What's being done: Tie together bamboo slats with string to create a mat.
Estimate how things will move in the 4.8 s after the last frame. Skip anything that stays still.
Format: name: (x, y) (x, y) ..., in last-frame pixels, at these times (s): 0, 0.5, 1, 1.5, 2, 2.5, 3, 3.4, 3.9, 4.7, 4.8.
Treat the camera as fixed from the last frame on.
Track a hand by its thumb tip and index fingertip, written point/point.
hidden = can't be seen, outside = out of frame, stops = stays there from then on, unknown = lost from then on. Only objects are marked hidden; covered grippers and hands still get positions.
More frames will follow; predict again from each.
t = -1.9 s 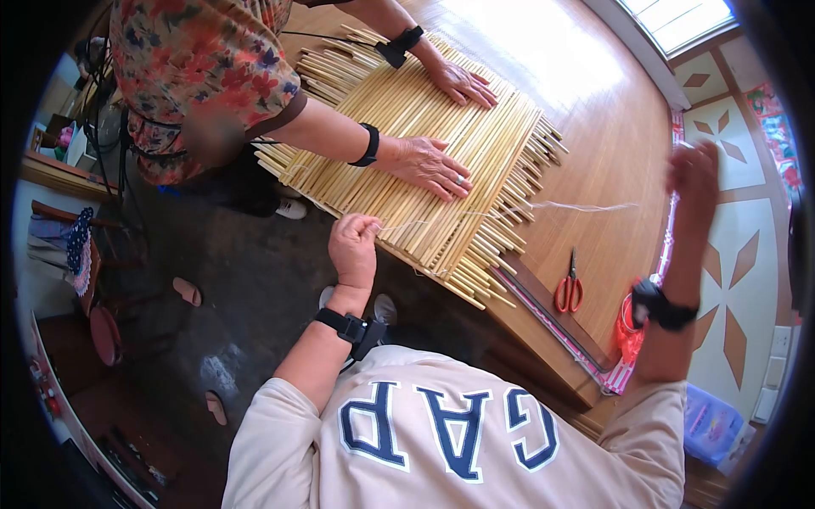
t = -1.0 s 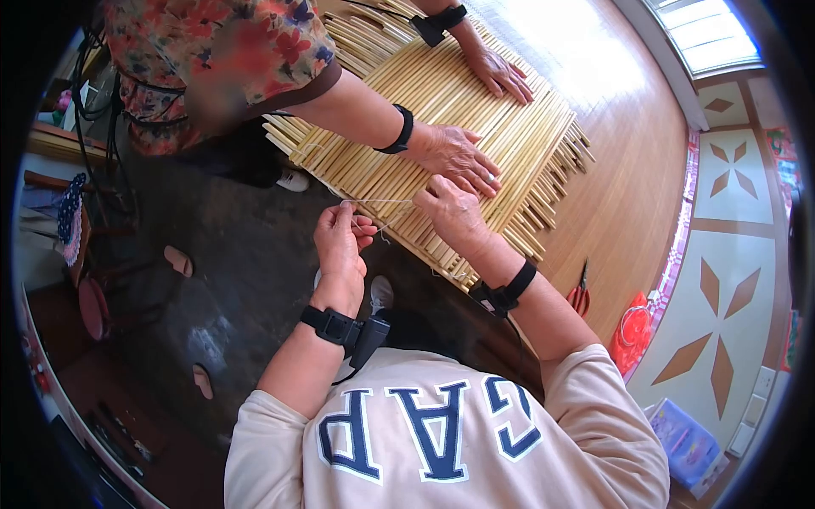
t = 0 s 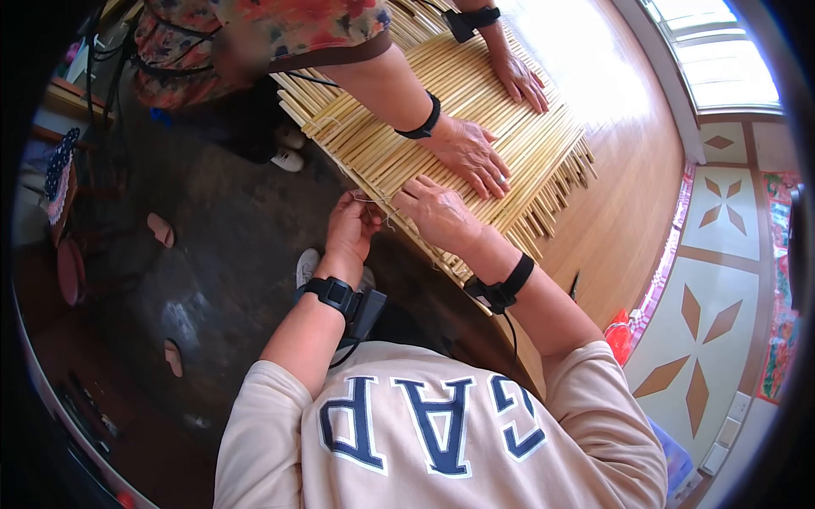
red-handled scissors: (574, 288) (574, 288) (574, 288) (574, 288) (574, 288) (565, 314) (483, 294) (439, 233) (437, 246) (443, 241) (444, 238)
white string with needle: (377, 204) (432, 204) (517, 276) (590, 303) (551, 228) (530, 205) stops
left hand: (364, 187)/(368, 189) (357, 197)/(361, 196) (402, 244)/(407, 224) (544, 307)/(551, 307) (488, 191)/(488, 185) (420, 218)/(420, 198) (426, 189)/(417, 189) (426, 183)/(419, 182) (425, 176)/(447, 163) (427, 199)/(432, 179) (431, 198)/(434, 182)
right hand: (410, 210)/(408, 202) (381, 232)/(379, 226) (640, 318)/(639, 321) (694, 320)/(694, 315) (571, 314)/(582, 315) (559, 317)/(570, 318) (475, 308)/(504, 285) (435, 248)/(461, 236) (431, 258)/(456, 253) (445, 236)/(434, 252) (445, 232)/(432, 250)

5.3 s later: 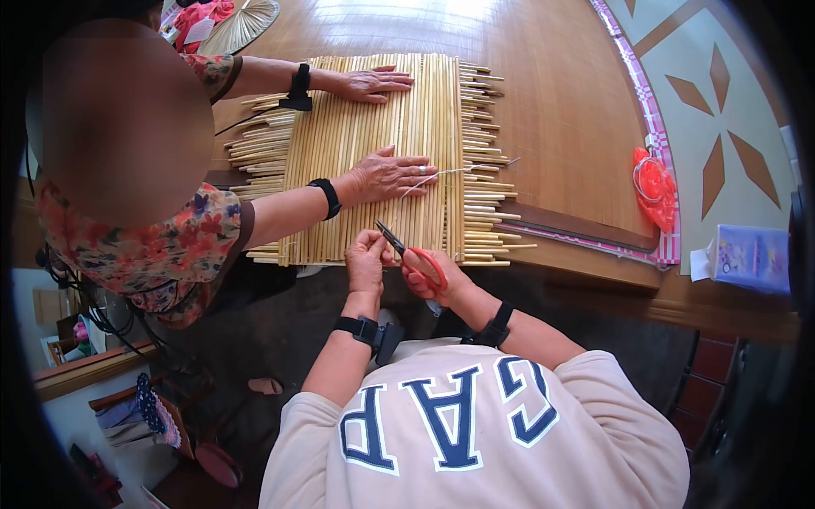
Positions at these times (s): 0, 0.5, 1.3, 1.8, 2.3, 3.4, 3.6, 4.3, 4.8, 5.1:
bamboo slat mat: (377, 155) (377, 155) (377, 155) (377, 155) (377, 155) (377, 155) (383, 153) (428, 118) (391, 114) (385, 126)
red-handled scissors: (407, 255) (518, 167) (577, 184) stops
white string with needle: (446, 172) (443, 173) (480, 209) (460, 220) (544, 111) (577, 109) stops
left hand: (385, 231)/(385, 234) (388, 231)/(388, 234) (357, 272)/(358, 273) (441, 293)/(440, 290) (389, 281)/(359, 280) (376, 238)/(364, 237) (368, 235)/(356, 234) (351, 155)/(339, 152) (283, 180)/(274, 178) (326, 217)/(313, 225)
right hand: (405, 250)/(407, 267) (522, 168)/(507, 183) (522, 164)/(523, 156) (505, 164)/(512, 159) (621, 91)/(619, 89) (443, 74)/(447, 68) (456, 76)/(460, 74) (535, 100)/(534, 102) (452, 172)/(446, 174) (434, 210)/(431, 223)

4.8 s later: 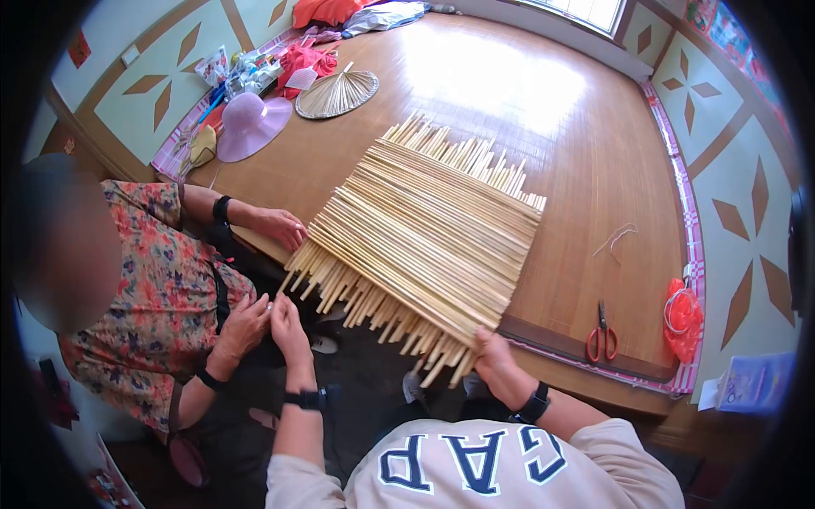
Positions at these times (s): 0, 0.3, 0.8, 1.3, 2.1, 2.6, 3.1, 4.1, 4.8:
bamboo slat mat: (427, 235) (416, 249) (430, 269) (448, 285) (440, 270) (440, 270) (440, 270) (427, 269) (407, 307)
left hand: (293, 300)/(283, 291) (336, 345)/(321, 341) (380, 364)/(376, 360) (353, 336)/(350, 329) (434, 304)/(406, 275) (449, 275)/(422, 247) (450, 278)/(424, 248) (438, 266)/(406, 238) (363, 395)/(363, 384)
right hand: (480, 322)/(473, 319) (451, 365)/(445, 372) (536, 237)/(543, 220) (555, 333)/(566, 328) (500, 315)/(512, 278) (456, 215)/(460, 184) (459, 181)/(454, 160) (420, 208)/(425, 174) (415, 233)/(411, 200)

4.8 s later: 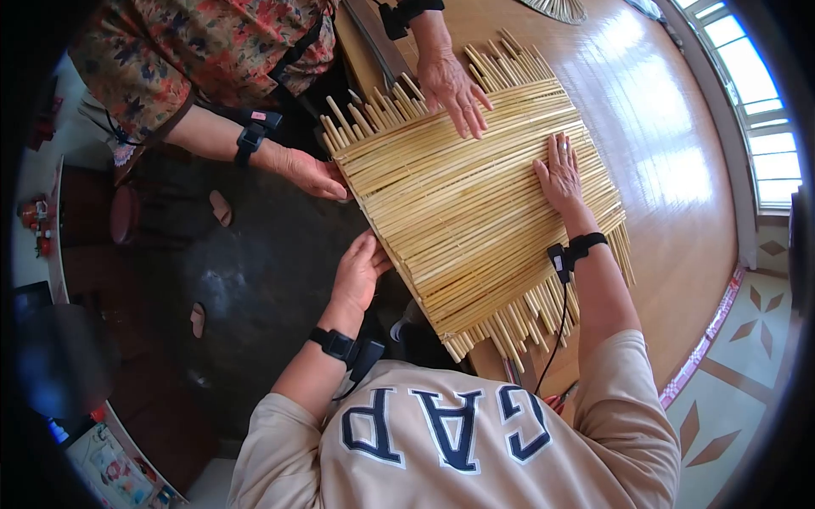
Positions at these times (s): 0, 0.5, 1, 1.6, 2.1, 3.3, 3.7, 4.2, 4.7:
left hand: (365, 239)/(373, 231) (377, 231)/(385, 219) (416, 242)/(374, 205) (407, 261)/(394, 235) (380, 213)/(373, 201) (340, 195)/(365, 185) (348, 183)/(360, 173) (343, 166)/(352, 159) (361, 217)/(373, 205)
right hand: (537, 160)/(556, 135) (534, 160)/(556, 134) (522, 190)/(545, 165) (522, 190)/(542, 163) (524, 191)/(545, 165) (399, 228)/(393, 193) (397, 228)/(390, 191) (372, 199)/(369, 159) (371, 200)/(369, 161)

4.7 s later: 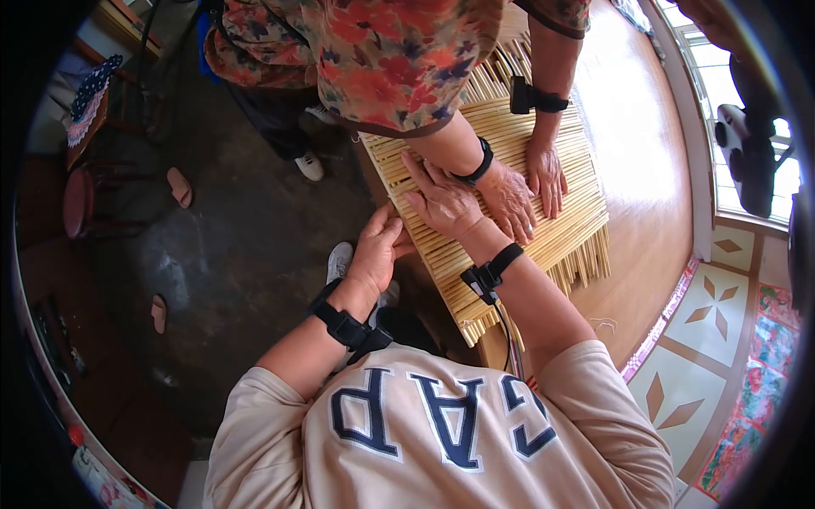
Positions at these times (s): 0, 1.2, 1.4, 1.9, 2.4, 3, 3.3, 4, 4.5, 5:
white string with needle: (604, 326) (604, 326) (604, 326) (604, 326) (604, 326) (604, 326) (621, 336) (431, 476) (530, 480) (577, 428)
left hand: (396, 210)/(403, 197) (435, 257)/(432, 254) (433, 255)/(430, 255) (434, 254)/(430, 254) (343, 208)/(342, 211) (392, 299)/(383, 284) (444, 363)/(452, 339) (442, 434)/(445, 432) (423, 444)/(428, 437) (376, 441)/(377, 439)
right hand: (411, 195)/(412, 153) (451, 256)/(457, 220) (465, 280)/(475, 239) (468, 305)/(480, 268) (586, 308)/(594, 300) (596, 333)/(598, 334) (602, 339)/(605, 338) (462, 461)/(483, 438) (726, 410)/(728, 405) (753, 346)/(755, 332)

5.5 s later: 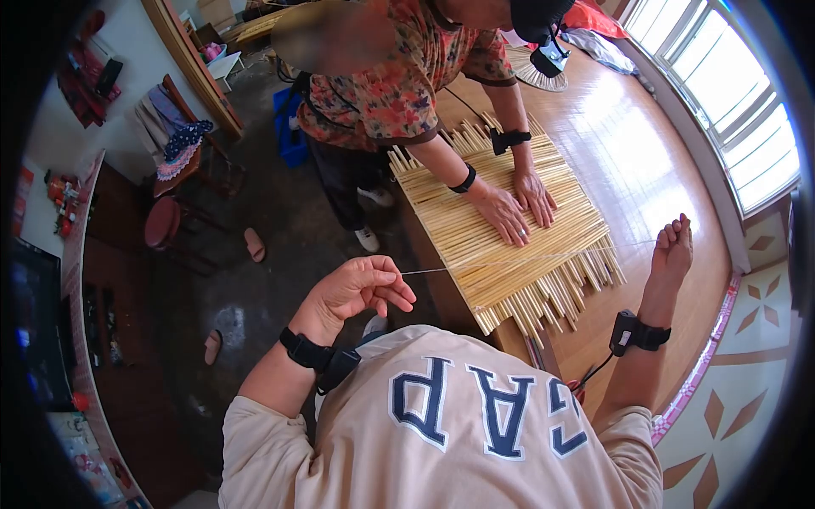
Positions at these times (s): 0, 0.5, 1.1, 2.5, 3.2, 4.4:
white string with needle: (528, 258) (482, 247) (499, 275) (496, 261) (495, 270) (488, 252)
left hand: (393, 271)/(395, 277) (379, 219)/(388, 232) (474, 236)/(482, 245) (472, 243)/(471, 234) (476, 256)/(463, 243) (400, 243)/(401, 225)
right hand: (689, 218)/(681, 210) (594, 228)/(588, 228) (496, 249)/(490, 249) (491, 239)/(489, 241) (489, 261)/(493, 258) (567, 244)/(563, 240)

